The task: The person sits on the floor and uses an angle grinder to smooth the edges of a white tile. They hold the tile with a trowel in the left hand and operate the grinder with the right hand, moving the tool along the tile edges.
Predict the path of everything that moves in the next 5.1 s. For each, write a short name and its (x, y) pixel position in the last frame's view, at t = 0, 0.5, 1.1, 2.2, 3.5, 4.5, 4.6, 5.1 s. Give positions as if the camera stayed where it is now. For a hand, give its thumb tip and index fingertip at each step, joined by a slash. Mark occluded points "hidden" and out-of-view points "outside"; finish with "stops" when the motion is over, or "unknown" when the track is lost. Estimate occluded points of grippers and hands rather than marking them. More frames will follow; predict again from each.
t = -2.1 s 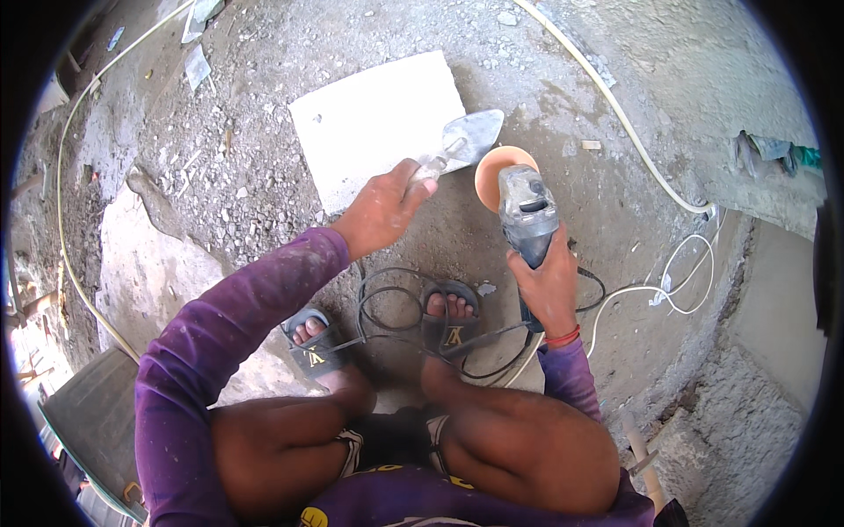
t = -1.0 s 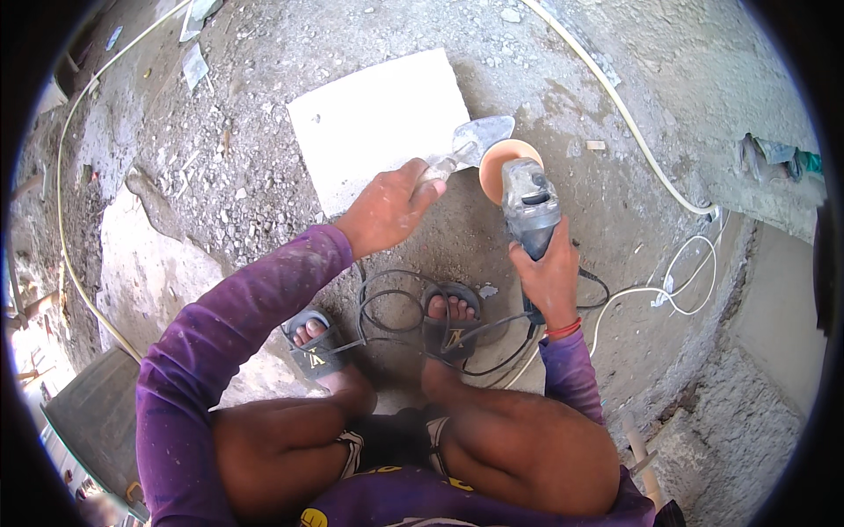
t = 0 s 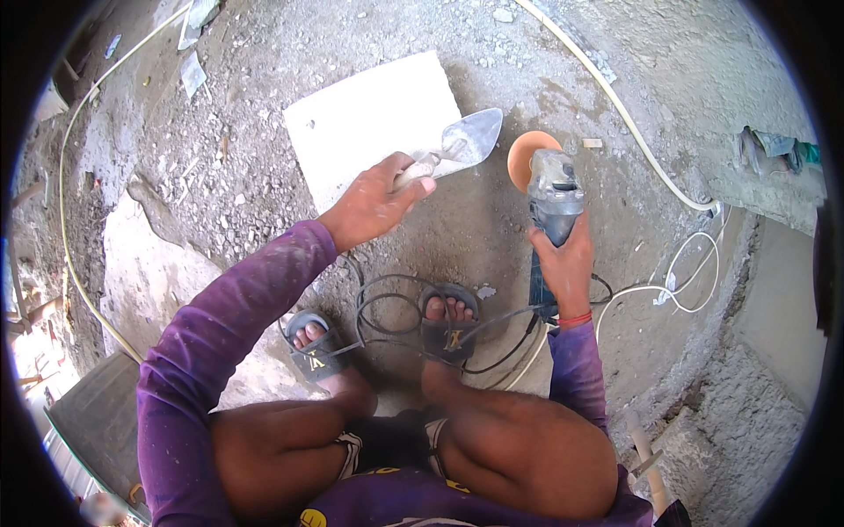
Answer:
pointed metal trowel with wooden handle: (454, 148) (452, 152) (447, 182) (444, 189) (407, 187) (449, 195) stops
angle grinder with orange disc: (554, 204) (550, 212) (555, 211) (558, 197) (569, 197) (534, 197) stops
left hand: (427, 177)/(420, 178) (422, 161)/(429, 189) (413, 177)/(432, 224) (402, 180)/(415, 228) (368, 188)/(378, 214) (422, 238)/(405, 218) (423, 239)/(406, 218) (420, 245)/(412, 216)
right hand: (535, 229)/(561, 202) (523, 244)/(555, 210) (529, 245)/(557, 204) (540, 234)/(562, 185) (551, 226)/(569, 185) (517, 235)/(550, 196) stops

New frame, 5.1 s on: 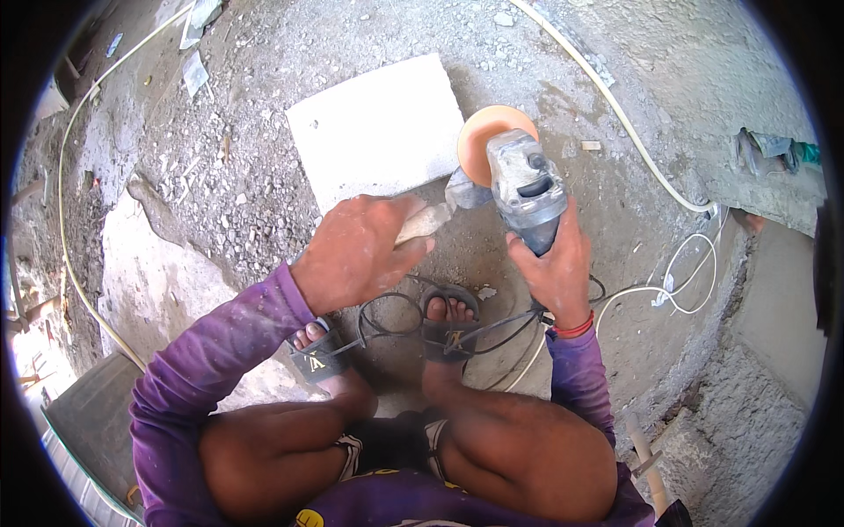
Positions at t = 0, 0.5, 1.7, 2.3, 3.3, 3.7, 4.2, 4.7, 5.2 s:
pointed metal trowel with wooden handle: (452, 199) (443, 186) (435, 142) (421, 134) (422, 137) (396, 137) (394, 151) (391, 151) (426, 171)
angle grinder with orange disc: (529, 198) (552, 199) (525, 210) (534, 209) (533, 209) (555, 210) (560, 217) (560, 222) (528, 224)
left hand: (423, 244)/(415, 215) (414, 241)/(398, 215) (344, 190)/(372, 150) (344, 185)/(357, 143) (380, 204)/(368, 169) (382, 200)/(372, 171) (381, 191)/(367, 154) (373, 199)/(366, 171) (402, 213)/(398, 189)
right hand: (512, 235)/(546, 195) (532, 231)/(562, 189) (508, 255)/(538, 212) (517, 251)/(545, 206) (513, 253)/(544, 211) (532, 249)/(561, 205) (538, 255)/(565, 211) (537, 258)/(561, 220) (511, 260)/(539, 230)

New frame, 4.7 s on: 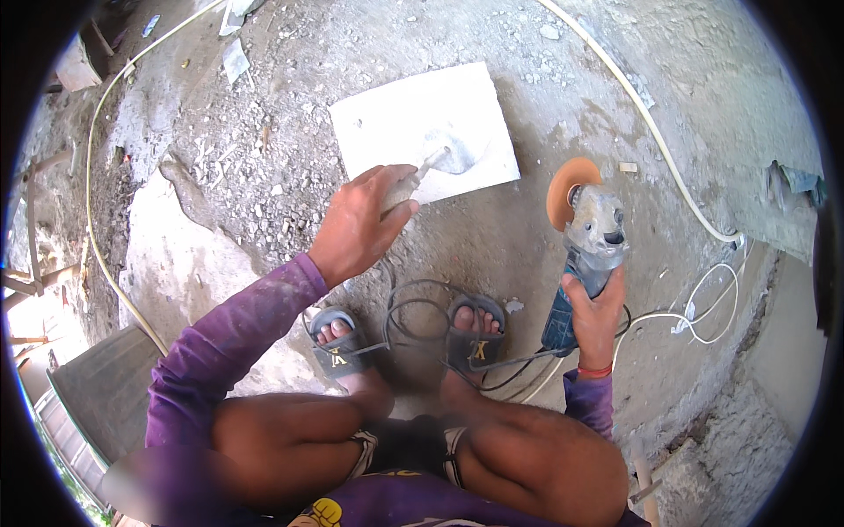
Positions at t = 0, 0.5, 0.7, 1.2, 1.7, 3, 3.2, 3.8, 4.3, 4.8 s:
pointed metal trowel with wooden handle: (434, 157) (467, 180) (470, 174) (458, 178) (468, 180) (465, 181) (466, 180) (451, 165) (460, 156) (461, 159)
angle grinder with orange disc: (593, 242) (562, 241) (562, 238) (543, 234) (551, 235) (572, 220) (570, 218) (579, 224) stops
left hand: (413, 204)/(407, 175) (440, 220)/(438, 196) (443, 218)/(440, 195) (428, 212)/(425, 188) (435, 209)/(437, 185) (430, 208)/(432, 185) (430, 208)/(433, 185) (412, 201)/(418, 175) (416, 193)/(417, 167) (417, 194)/(419, 169)
right hand: (567, 277)/(594, 240) (542, 276)/(572, 249) (541, 274)/(570, 250) (531, 274)/(560, 245) (539, 275)/(566, 246) (555, 249)/(583, 223) (553, 246)/(582, 223) (573, 244)/(574, 218) (570, 254)/(568, 221) (568, 253)/(566, 219)

